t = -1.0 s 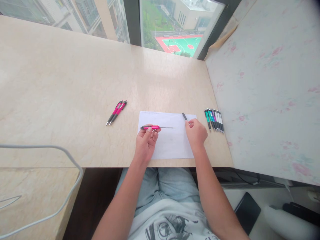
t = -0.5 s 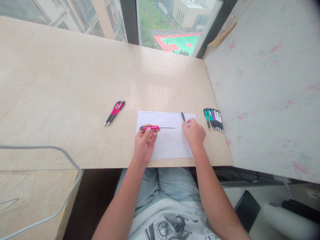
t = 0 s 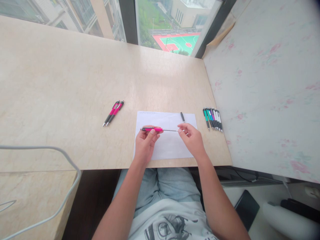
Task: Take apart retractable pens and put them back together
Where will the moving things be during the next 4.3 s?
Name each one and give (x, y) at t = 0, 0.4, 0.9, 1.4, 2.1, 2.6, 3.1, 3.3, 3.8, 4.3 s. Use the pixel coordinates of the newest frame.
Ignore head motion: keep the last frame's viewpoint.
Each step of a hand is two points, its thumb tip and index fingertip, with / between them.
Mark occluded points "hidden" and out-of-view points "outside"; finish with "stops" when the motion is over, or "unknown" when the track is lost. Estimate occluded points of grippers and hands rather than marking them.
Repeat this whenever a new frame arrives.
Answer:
thin ink refill: (170, 130) (170, 131) (170, 132) (169, 131) (169, 132) (168, 130) (170, 131) (171, 133) (181, 118) (177, 119)
small metal spring: (175, 131) (174, 132) (174, 133) (175, 132) (175, 134) (184, 122) hidden hidden hidden hidden
right hand: (180, 130)/(178, 127) (175, 135)/(174, 133) (176, 135)/(174, 135) (176, 133)/(175, 135) (177, 135)/(175, 137) (185, 122)/(183, 124) (178, 132)/(173, 131) (177, 136)/(173, 136) (184, 127)/(182, 126) (175, 134)/(172, 133)

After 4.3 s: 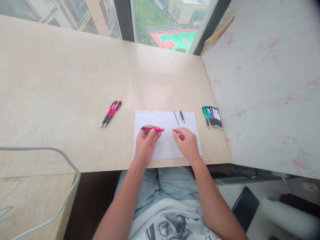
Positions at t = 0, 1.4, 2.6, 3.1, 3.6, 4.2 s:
pink pen barrel: (153, 129) (149, 131) (150, 132) (153, 133) (157, 134) (170, 128)
small white click piece: hidden (172, 127) (174, 119) stops
left hand: (155, 129)/(154, 129) (152, 132)/(152, 131) (152, 133)/(143, 123) (153, 134)/(145, 126) (157, 135)/(149, 128) (158, 133)/(152, 124)
right hand: (175, 133)/(172, 132) (172, 128)/(170, 128) (163, 140)/(159, 139) (165, 144)/(159, 143) (168, 142)/(163, 141) (171, 133)/(170, 135)

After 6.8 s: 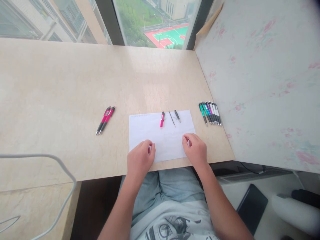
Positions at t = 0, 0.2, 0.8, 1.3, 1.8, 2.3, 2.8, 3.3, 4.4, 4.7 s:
pink pen barrel: (162, 119) (162, 119) (162, 119) (162, 119) (161, 118) (154, 133) (143, 132) (147, 133) (144, 132) (144, 132)
small white click piece: (167, 120) (167, 120) (167, 120) (166, 119) (164, 119) (160, 126) (153, 137) (146, 135) hidden hidden
left hand: (153, 146)/(151, 149) (151, 148)/(150, 152) (151, 149)/(150, 152) (162, 123)/(160, 116) (157, 121)/(159, 118) (154, 134)/(152, 123) (142, 131)/(141, 124) (147, 135)/(146, 131) (144, 133)/(144, 130) (143, 132)/(145, 130)
right hand: (186, 139)/(183, 140) (184, 140)/(182, 140) (184, 140)/(181, 141) (168, 122)/(167, 114) (166, 119)/(165, 120) (167, 130)/(167, 130) (159, 137)/(158, 136) (156, 135)/(155, 135) (167, 132)/(165, 132) (177, 128)/(178, 127)

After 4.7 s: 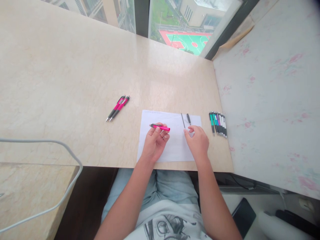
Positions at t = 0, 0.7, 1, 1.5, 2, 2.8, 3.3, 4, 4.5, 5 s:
thin ink refill: (183, 121) (182, 120) (181, 130) (183, 133) (177, 131) (177, 130) (177, 128) stops
small metal spring: hidden hidden hidden hidden hidden hidden hidden (194, 126) (189, 125) (185, 126)
left hand: (160, 127)/(161, 125) (154, 125)/(154, 122) (153, 125)/(154, 123) (160, 125)/(159, 124) (162, 126)/(160, 125) (165, 128)/(162, 126) (163, 127)/(160, 125) (163, 127)/(160, 125) stops
right hand: (188, 130)/(188, 129) (187, 129)/(185, 129) (191, 132)/(187, 130) (198, 138)/(196, 139) (186, 134)/(184, 136) (182, 136)/(182, 130) (190, 122)/(185, 121) (197, 127)/(196, 126) (191, 127)/(191, 126) (186, 128)/(186, 127)

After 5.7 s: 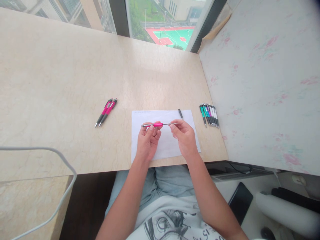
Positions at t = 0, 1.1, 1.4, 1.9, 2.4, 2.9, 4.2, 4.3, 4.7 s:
black pen grip section: (181, 114) (183, 116) (193, 126) (185, 126) (177, 127) (175, 128) (174, 129) (174, 129) (176, 131)
small metal spring: (170, 124) (176, 123) (178, 124) hidden hidden hidden hidden hidden hidden
left hand: (154, 126)/(151, 125) (155, 126)/(152, 124) (155, 126)/(152, 125) (157, 127)/(153, 125) (160, 128)/(156, 126) stops
right hand: (170, 126)/(171, 124) (188, 122)/(186, 121) (200, 129)/(199, 126) (192, 128)/(190, 125) (184, 130)/(182, 128) (182, 130)/(180, 128) (180, 131)/(179, 133) (180, 130)/(179, 134) (183, 129)/(181, 140)

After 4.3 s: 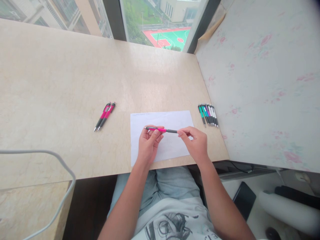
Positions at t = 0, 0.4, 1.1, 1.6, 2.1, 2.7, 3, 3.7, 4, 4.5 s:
black pen grip section: (171, 131) (173, 133) (173, 133) (173, 133) (172, 133) (172, 133) (171, 134) (169, 137) (168, 135) (168, 142)
right hand: (179, 132)/(178, 136) (182, 130)/(180, 141) (180, 133)/(179, 139) (181, 132)/(181, 142) (179, 133)/(178, 136) (179, 133)/(179, 142) (179, 133)/(180, 144) (173, 137)/(173, 147) (173, 138)/(173, 142) (170, 143)/(172, 153)

